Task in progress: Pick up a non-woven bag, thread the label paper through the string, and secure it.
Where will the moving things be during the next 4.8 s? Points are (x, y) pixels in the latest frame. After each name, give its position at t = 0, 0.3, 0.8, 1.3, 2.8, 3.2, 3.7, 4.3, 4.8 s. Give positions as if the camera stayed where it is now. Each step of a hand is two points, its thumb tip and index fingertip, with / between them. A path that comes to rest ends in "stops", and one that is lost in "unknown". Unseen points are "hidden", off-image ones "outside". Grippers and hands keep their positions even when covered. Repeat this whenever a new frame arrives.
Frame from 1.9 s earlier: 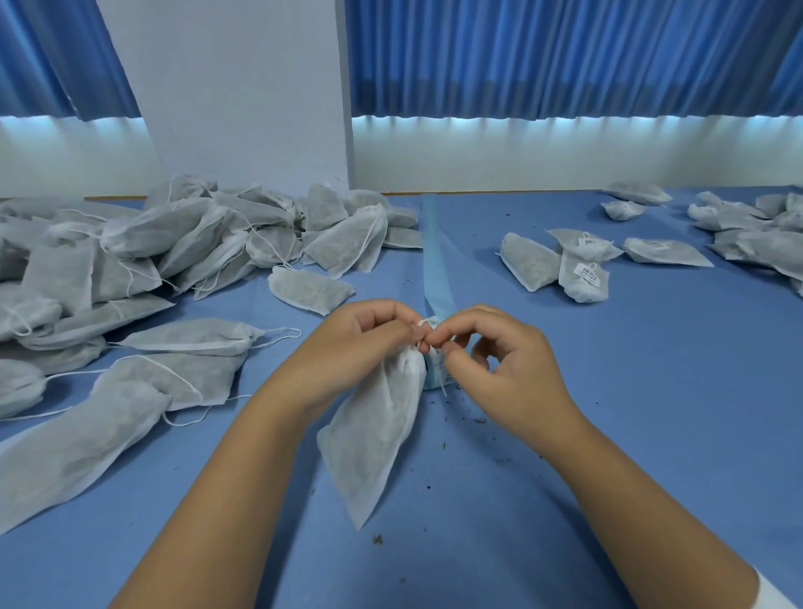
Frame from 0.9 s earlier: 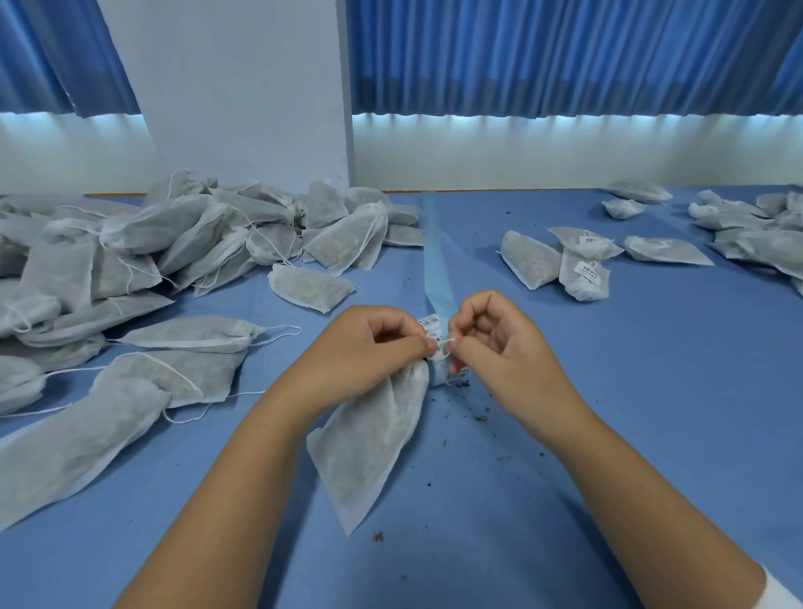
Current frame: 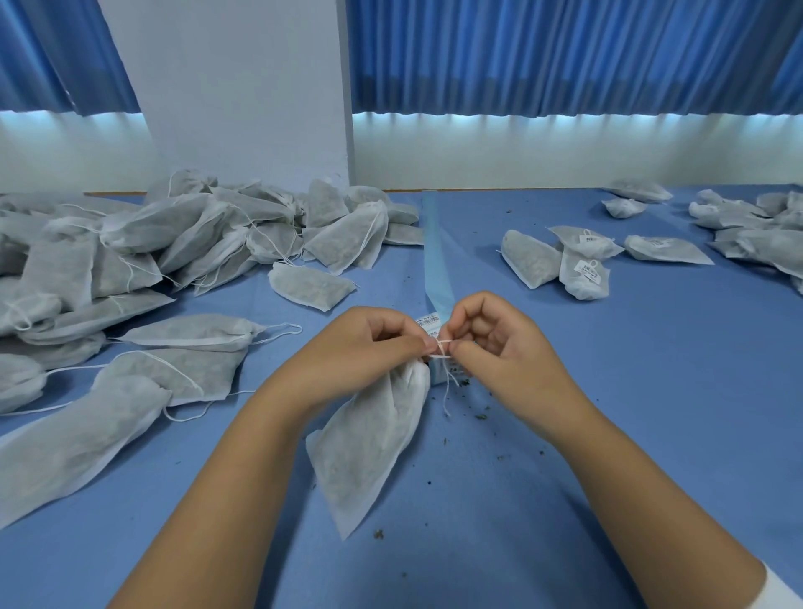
white non-woven drawstring bag: (365, 439) (374, 435) (376, 428) (377, 427) (378, 437) (380, 440) (383, 445) (391, 475) (395, 480)
left hand: (438, 341)/(441, 355) (438, 335)/(444, 351) (427, 328)/(439, 340) (426, 322)/(436, 335) (432, 327)/(440, 342) (422, 333)/(443, 338) (427, 327)/(432, 325) (446, 316)/(449, 327) (457, 319)/(460, 328)
right hand: (443, 346)/(449, 333) (433, 344)/(452, 333) (437, 333)/(440, 326) (431, 340)/(428, 330) (444, 324)/(438, 326) (450, 316)/(445, 318) (459, 308)/(454, 314) (478, 298)/(474, 303) (484, 297)/(478, 304)

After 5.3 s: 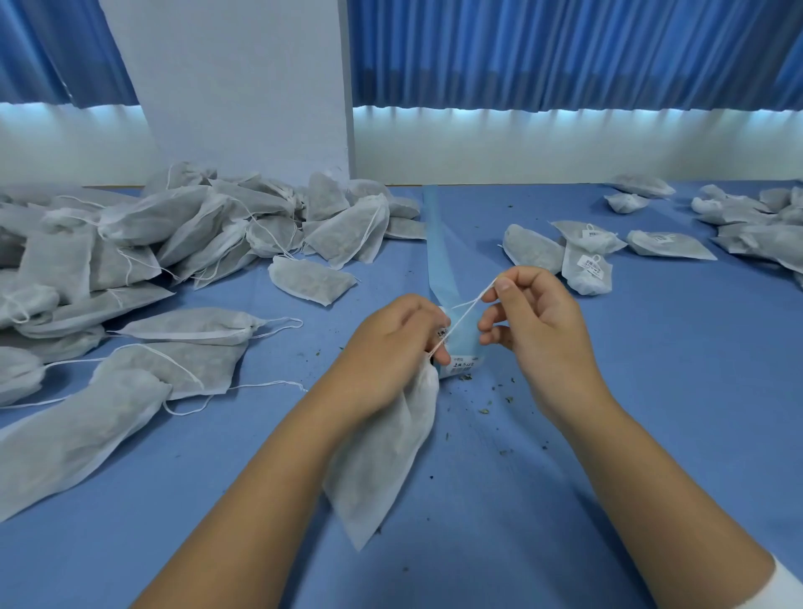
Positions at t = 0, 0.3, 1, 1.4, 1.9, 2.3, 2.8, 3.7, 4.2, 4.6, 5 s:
white non-woven drawstring bag: (383, 450) (377, 434) (398, 350) (432, 312) (400, 297) (399, 305) (411, 292) (412, 305) (407, 306) stops
roll of barcode labels on blue backing: (457, 352) (457, 352) (457, 352) (457, 352) (457, 352) (441, 348) (433, 371) stops
left hand: (429, 314)/(449, 327) (413, 348)/(435, 341) (361, 273)/(358, 266) (406, 278)/(408, 290) (380, 275)/(383, 296) (370, 286)/(389, 297) (378, 266)/(403, 288) (373, 277)/(387, 298) (369, 285)/(386, 300) (374, 283)/(390, 293) (369, 287)/(389, 296)
right hand: (498, 280)/(490, 288) (506, 276)/(496, 281) (419, 340)/(414, 342) (444, 312)/(439, 315) (479, 320)/(467, 296) (455, 335)/(475, 282) (437, 331)/(448, 301) (451, 339)/(438, 319) (456, 337)/(447, 330) (449, 344)/(440, 328) (448, 342)/(447, 333)

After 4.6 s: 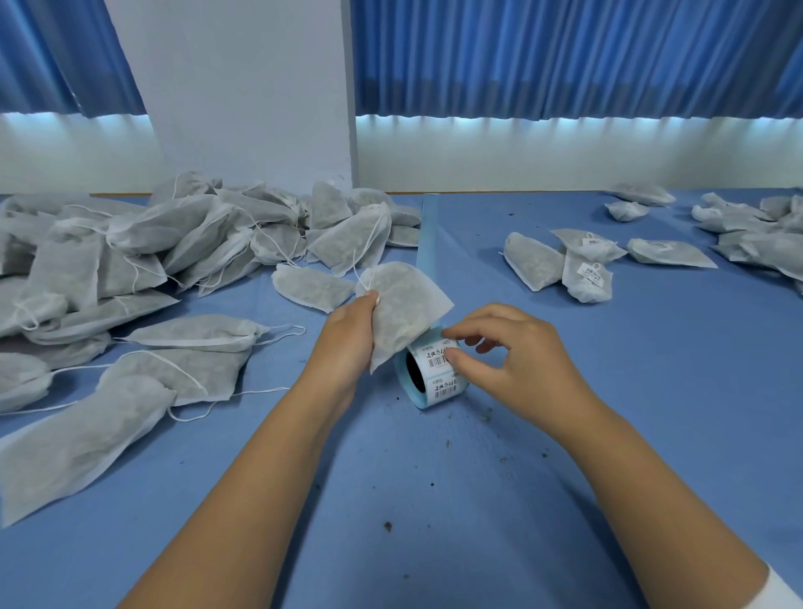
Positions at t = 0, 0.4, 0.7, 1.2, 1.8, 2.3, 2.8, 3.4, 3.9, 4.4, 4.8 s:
white non-woven drawstring bag: (404, 310) (406, 310) (407, 311) (406, 314) (420, 304) (444, 328) (452, 336) (453, 332) (452, 326) (435, 310) (526, 221)
roll of barcode labels on blue backing: (432, 372) (433, 373) (432, 374) (433, 374) (437, 397) stops
white barcode label: (437, 358) (435, 355) (436, 359) (456, 340) (481, 292) (464, 302) (464, 315) (457, 309) (455, 301) (429, 291) hidden
left hand: (376, 291)/(392, 301) (371, 295)/(391, 304) (375, 293)/(396, 303) (372, 292)/(387, 304) (397, 274)/(394, 299) (440, 318)/(433, 300) (458, 337)/(445, 305) (437, 294)/(437, 308) (438, 302)/(432, 302) (348, 286)/(350, 302) (333, 297)/(328, 291)
right hand: (449, 352)/(441, 336) (449, 350)/(448, 340) (453, 346)/(447, 347) (474, 328)/(469, 336) (488, 293)/(497, 295) (472, 301)/(483, 288) (462, 309)/(491, 288) (469, 299)/(468, 296) (463, 307)/(475, 284) (479, 317)/(461, 309) (486, 306)/(482, 269)

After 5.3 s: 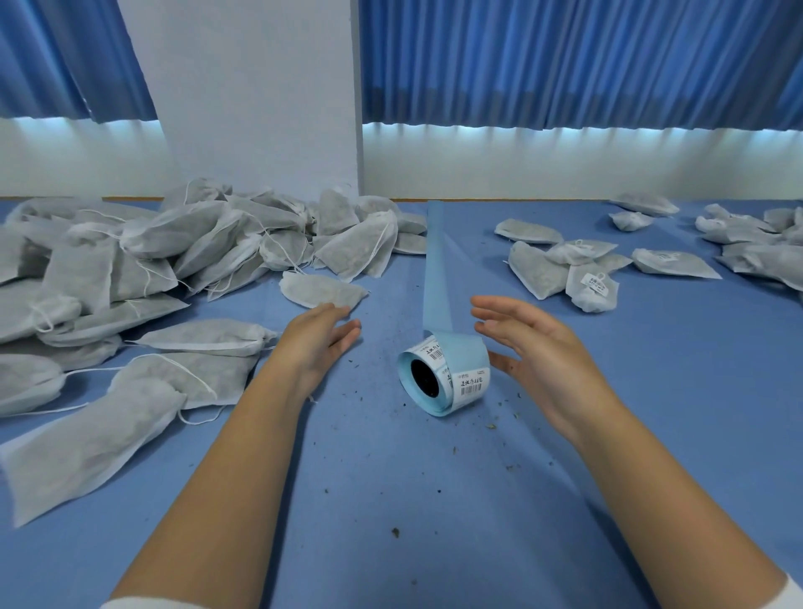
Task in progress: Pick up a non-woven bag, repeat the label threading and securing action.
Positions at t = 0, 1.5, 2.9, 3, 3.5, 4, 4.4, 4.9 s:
white non-woven drawstring bag: (321, 291) (373, 384) (403, 401) (404, 407) (414, 402) (415, 403) stops
left hand: (346, 309)/(345, 306) (420, 312)/(428, 317) (439, 342)/(447, 346) (450, 355)/(452, 368) (444, 331)/(459, 350) (452, 330)/(454, 349) (452, 327)/(459, 340) (458, 327)/(467, 334)
right hand: (484, 323)/(471, 299) (470, 333)/(455, 308) (464, 339)/(455, 336) (468, 333)/(462, 325) (478, 326)/(488, 318) (453, 347)/(477, 334) (461, 338)/(472, 334) (456, 342)/(486, 330)

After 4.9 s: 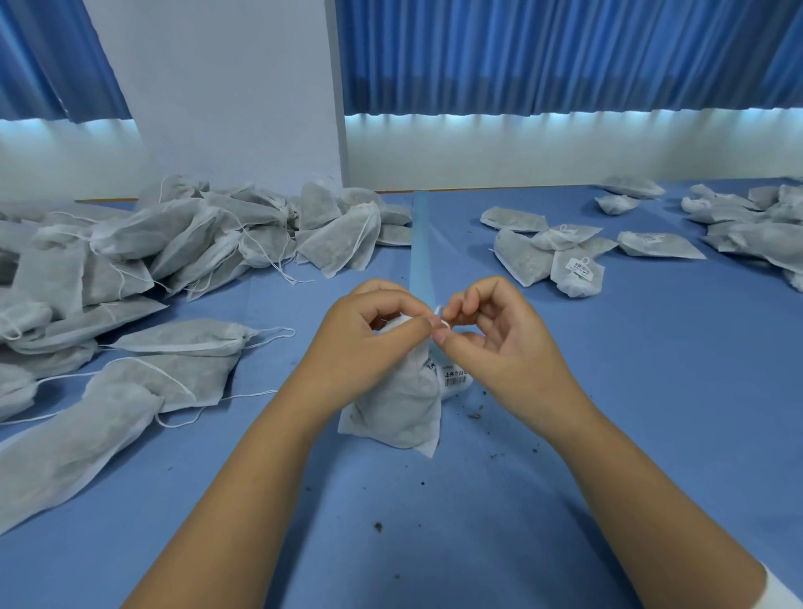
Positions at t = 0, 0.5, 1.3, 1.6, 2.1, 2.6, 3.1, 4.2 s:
white non-woven drawstring bag: (395, 397) (393, 398) (393, 397) (392, 398) (396, 399) (389, 406) (400, 396) (403, 319)
left hand: (435, 318)/(443, 324) (430, 332)/(433, 341) (432, 317)/(445, 335) (429, 312)/(445, 326) (429, 321)/(459, 336) (442, 321)/(445, 334) (414, 308)/(444, 325) (435, 314)/(431, 307)
right hand: (434, 333)/(463, 320) (441, 333)/(458, 331) (437, 332)/(435, 328) (434, 324)/(434, 317) (447, 311)/(446, 309) (468, 296)/(464, 298) (496, 280)/(489, 285) (427, 332)/(417, 329)

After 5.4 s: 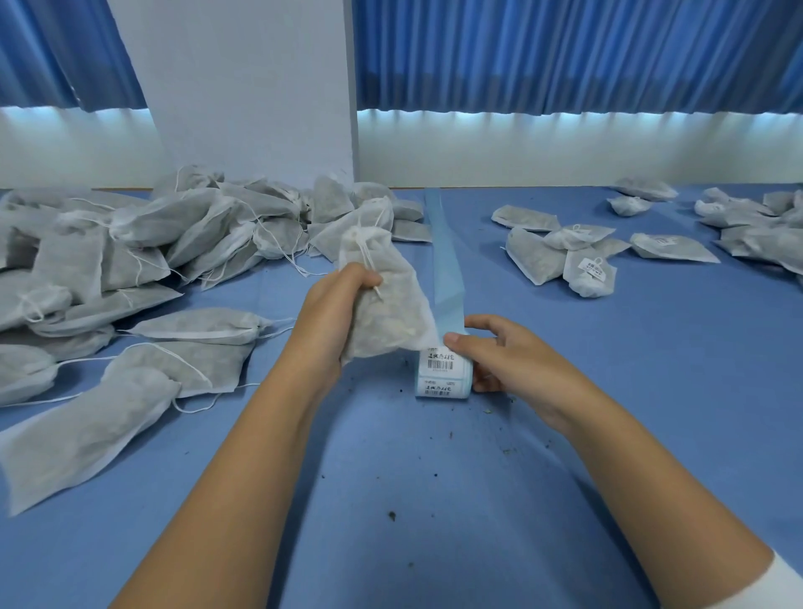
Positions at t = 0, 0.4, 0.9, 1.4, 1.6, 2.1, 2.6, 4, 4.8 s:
white non-woven drawstring bag: (386, 299) (405, 315) (401, 312) (402, 312) (403, 312) (403, 312) (404, 312) (438, 350) (425, 322)
roll of barcode labels on blue backing: (444, 370) (446, 371) (443, 367) (443, 369) (443, 369) (443, 370) (442, 370) hidden (464, 369)
white barcode label: (440, 360) hidden hidden hidden hidden hidden hidden (521, 206) (452, 309)
left hand: (380, 277)/(385, 286) (403, 294)/(409, 302) (393, 292)/(402, 302) (397, 291)/(398, 306) (393, 291)/(398, 306) (394, 290)/(398, 305) (394, 291)/(398, 303) (456, 339)/(448, 337) (436, 328)/(419, 296)
right hand: (442, 333)/(447, 323) (458, 330)/(469, 301) (455, 343)/(446, 323) (453, 344)/(446, 328) (451, 341)/(447, 330) (454, 346)/(449, 336) (450, 344)/(450, 337) (463, 300)/(506, 224) (469, 305)/(468, 318)

